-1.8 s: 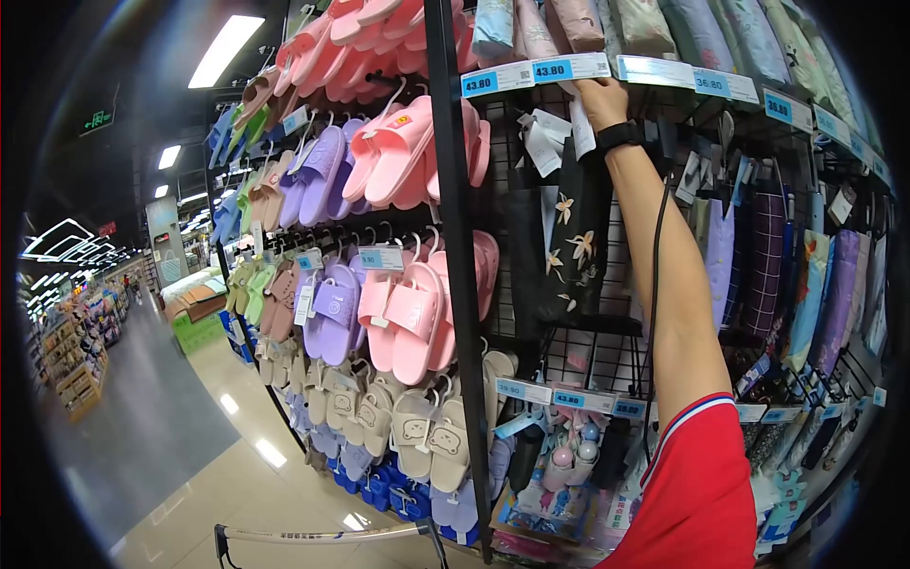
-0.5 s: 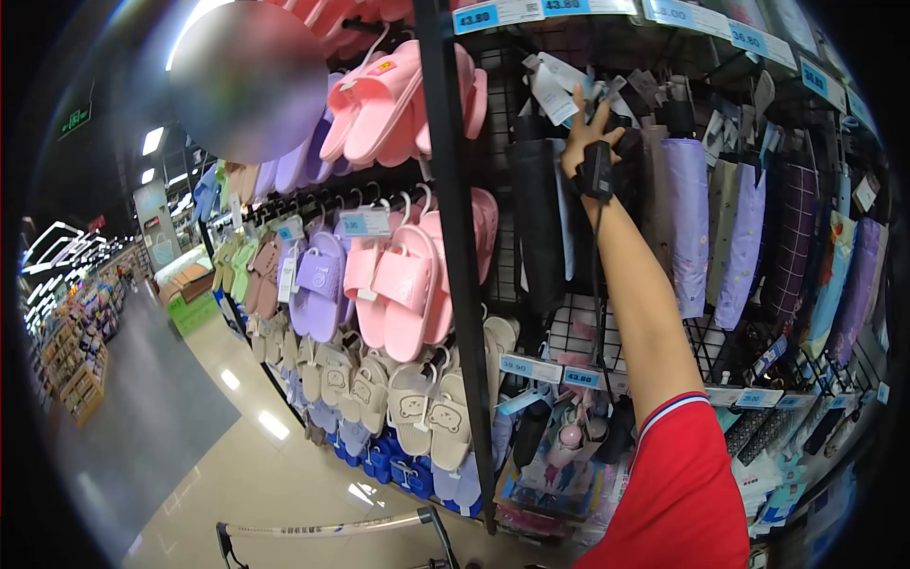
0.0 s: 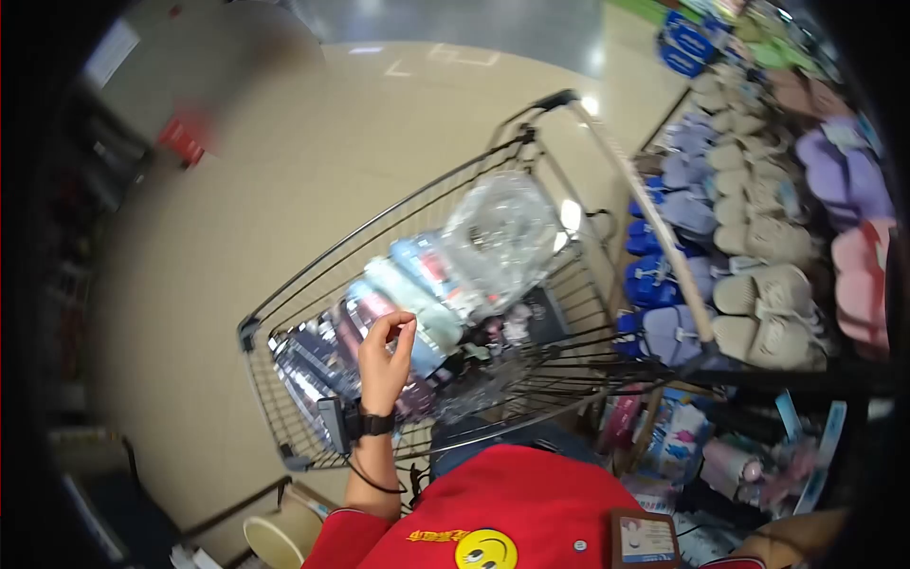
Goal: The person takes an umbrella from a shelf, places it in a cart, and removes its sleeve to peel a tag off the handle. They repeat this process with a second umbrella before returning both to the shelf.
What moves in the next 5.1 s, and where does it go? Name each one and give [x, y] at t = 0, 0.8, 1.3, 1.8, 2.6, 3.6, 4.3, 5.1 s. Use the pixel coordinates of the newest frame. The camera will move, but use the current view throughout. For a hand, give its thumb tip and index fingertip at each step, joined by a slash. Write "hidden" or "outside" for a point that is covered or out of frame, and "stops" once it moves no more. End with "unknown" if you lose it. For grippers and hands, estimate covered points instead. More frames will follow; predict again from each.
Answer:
purple floral folding umbrella: [414, 390] [387, 359] [483, 369] [509, 376] [486, 382] [628, 353] [423, 359] [424, 355]
clear plastic umbrella sleeve: [414, 390] [387, 359] [483, 369] [506, 376] [472, 383] [363, 388] hidden hidden
left hand: [408, 326]/[406, 322] [416, 399]/[366, 353] [431, 413]/[437, 358] [449, 412]/[455, 361] [382, 377]/[377, 377] [331, 374]/[337, 375] [448, 365]/[423, 327] [457, 362]/[428, 324]

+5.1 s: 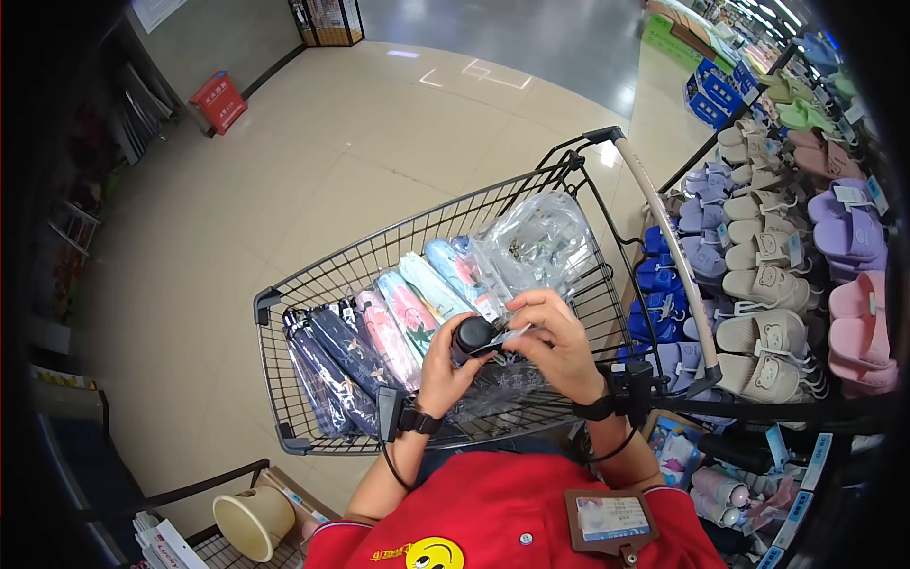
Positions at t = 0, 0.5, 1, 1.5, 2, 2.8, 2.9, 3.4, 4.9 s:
purple floral folding umbrella: [473, 341] [466, 335] [442, 341] [438, 355] [458, 344] [448, 353] [450, 353] [472, 354] [494, 359]
left hand: [490, 357]/[469, 317] [479, 349]/[468, 340] [454, 354]/[448, 351] [454, 356]/[452, 342] [477, 362]/[475, 354] [485, 385]/[483, 370] [484, 387]/[485, 372] [481, 373]/[499, 351] [487, 360]/[488, 354]
right hand: [510, 342]/[514, 316] [543, 260]/[540, 254] [517, 248]/[522, 244] [533, 253]/[535, 250] [501, 360]/[494, 355] [502, 379]/[505, 370] [504, 382]/[506, 373] [525, 383]/[530, 379] [525, 388]/[525, 382]

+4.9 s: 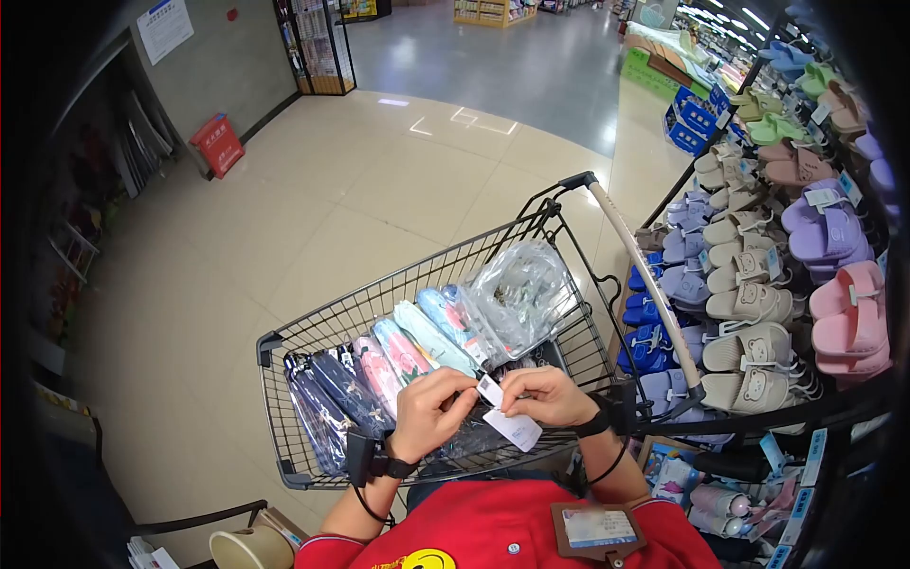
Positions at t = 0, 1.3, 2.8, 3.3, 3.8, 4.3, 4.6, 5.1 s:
purple floral folding umbrella: [479, 391] [463, 391] [470, 379] [476, 381] [474, 379] [484, 380] [477, 388] [462, 380]
left hand: [472, 392]/[474, 387] [455, 364]/[458, 359] [465, 359]/[467, 354] [470, 363]/[470, 356] [477, 389]/[474, 385] [475, 403]/[466, 390] [462, 408]/[455, 399] [443, 392]/[432, 385]
right hand: [509, 416]/[508, 411] [481, 398]/[483, 392] [478, 384]/[478, 377] [481, 385]/[483, 379] [481, 389]/[487, 387] [479, 393]/[511, 385] [476, 400]/[484, 398] [545, 315]/[548, 310]

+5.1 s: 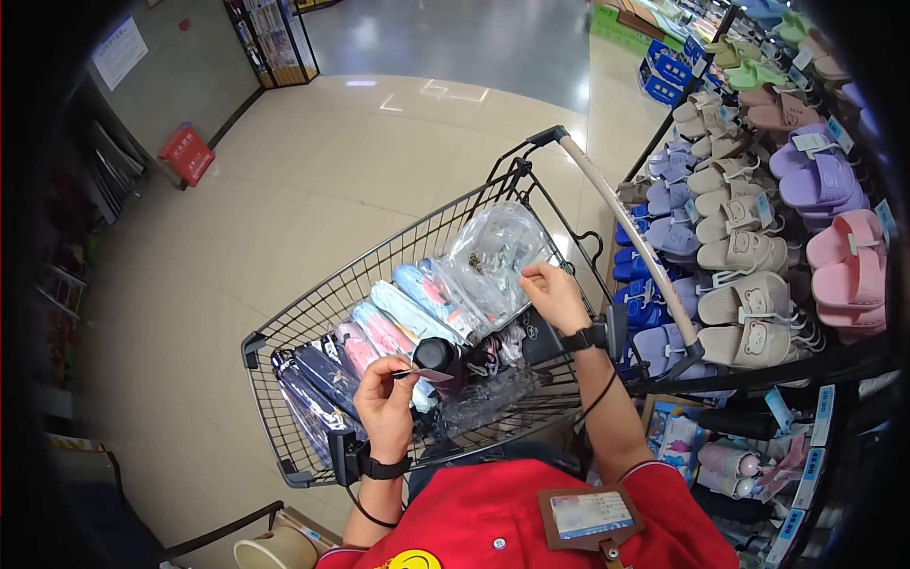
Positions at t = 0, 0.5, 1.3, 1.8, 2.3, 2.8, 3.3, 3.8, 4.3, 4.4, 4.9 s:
purple floral folding umbrella: [437, 360] [414, 362] [439, 347] [454, 348] [452, 350] [454, 348] [452, 350] stops
small white security tag: hidden hidden hidden [473, 334] [460, 345] [458, 346] [455, 348] [451, 350] [450, 353] [450, 352] [449, 364]
left hand: [418, 375]/[405, 369] [399, 370]/[386, 365] [423, 365]/[413, 358] [437, 367]/[429, 359] [445, 368]/[441, 365] [446, 368]/[440, 363] [446, 370]/[440, 364] [442, 372]/[434, 366] [441, 372]/[434, 368] [441, 372]/[434, 367] [440, 374]/[428, 358]
right hand: [523, 280]/[526, 275] [489, 314]/[482, 310] [482, 304]/[479, 297] [485, 338]/[476, 317] [466, 356]/[461, 337] [469, 356]/[461, 342] [467, 358]/[459, 344] [462, 360]/[455, 345] [461, 361]/[455, 347] [461, 361]/[455, 346] [462, 374]/[453, 358]

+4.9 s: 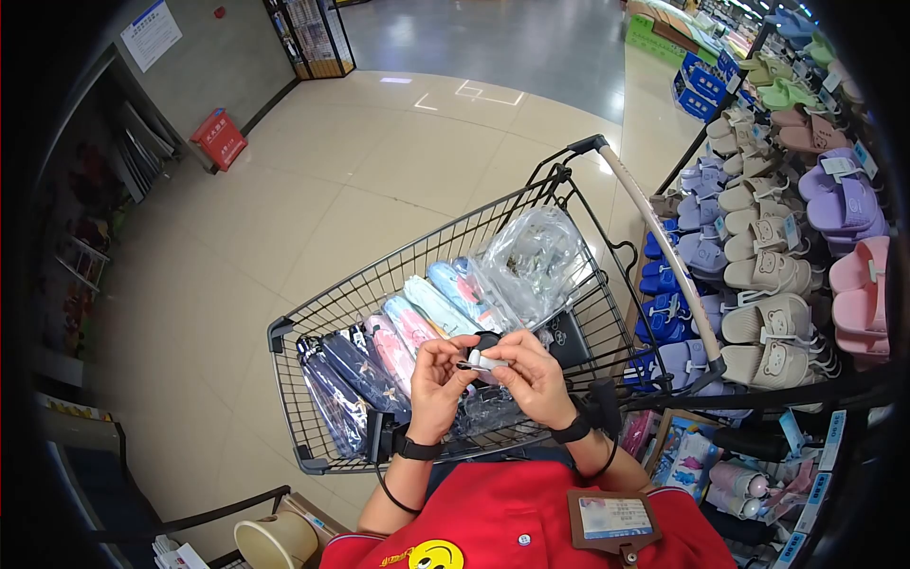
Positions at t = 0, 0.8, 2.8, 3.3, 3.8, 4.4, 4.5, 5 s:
purple floral folding umbrella: [485, 351] [503, 357] hidden hidden hidden hidden hidden hidden
navy folding umbrella: [365, 373] [365, 373] [365, 373] [365, 373] [365, 373] [356, 371] [357, 364] [494, 370]
clear plastic umbrella sleeve: [365, 373] [365, 373] [365, 373] [365, 373] [365, 373] [356, 372] [357, 364] [490, 370]
right hand: [496, 372]/[489, 356] [516, 372]/[503, 357] unknown

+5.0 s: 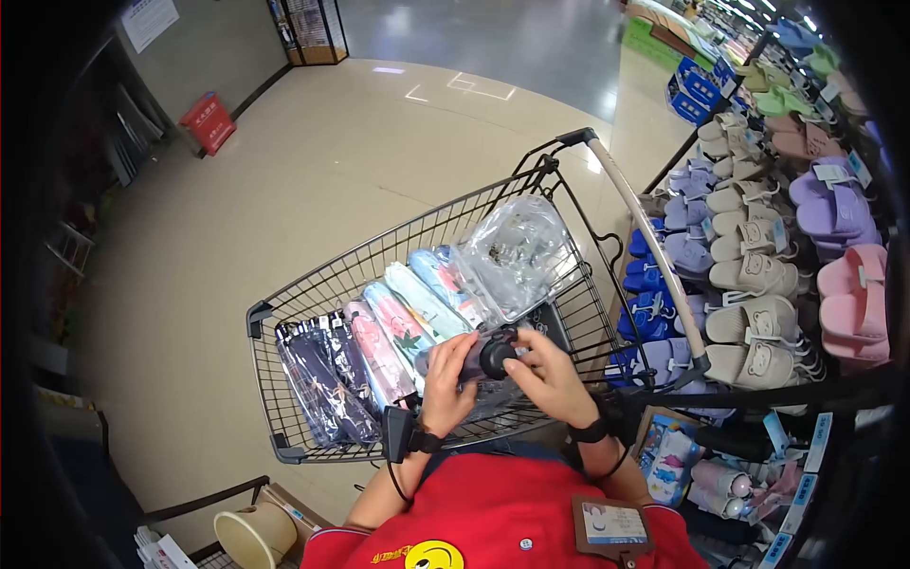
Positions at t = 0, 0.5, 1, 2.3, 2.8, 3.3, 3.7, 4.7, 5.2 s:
navy folding umbrella: [473, 358] [492, 353] [496, 360] [624, 338] [452, 349] [427, 340] [430, 337] [451, 349] [460, 343]
clear plastic umbrella sleeve: [469, 358] [487, 353] [490, 360] [445, 382] [480, 396] stops
left hand: [468, 379]/[476, 335] [473, 377]/[474, 338] [479, 381]/[483, 347] [393, 375]/[383, 355] [447, 392]/[414, 346] [440, 351]/[418, 327] [439, 352]/[409, 324] [431, 324]/[427, 326] [430, 331]/[427, 302]
right hand: [509, 369]/[511, 338] [521, 361]/[532, 326] [524, 354]/[539, 338] [683, 366]/[700, 344] [477, 352]/[478, 314] [507, 252]/[505, 248] [499, 255]/[500, 255] [524, 250]/[523, 254] [508, 330]/[504, 326]

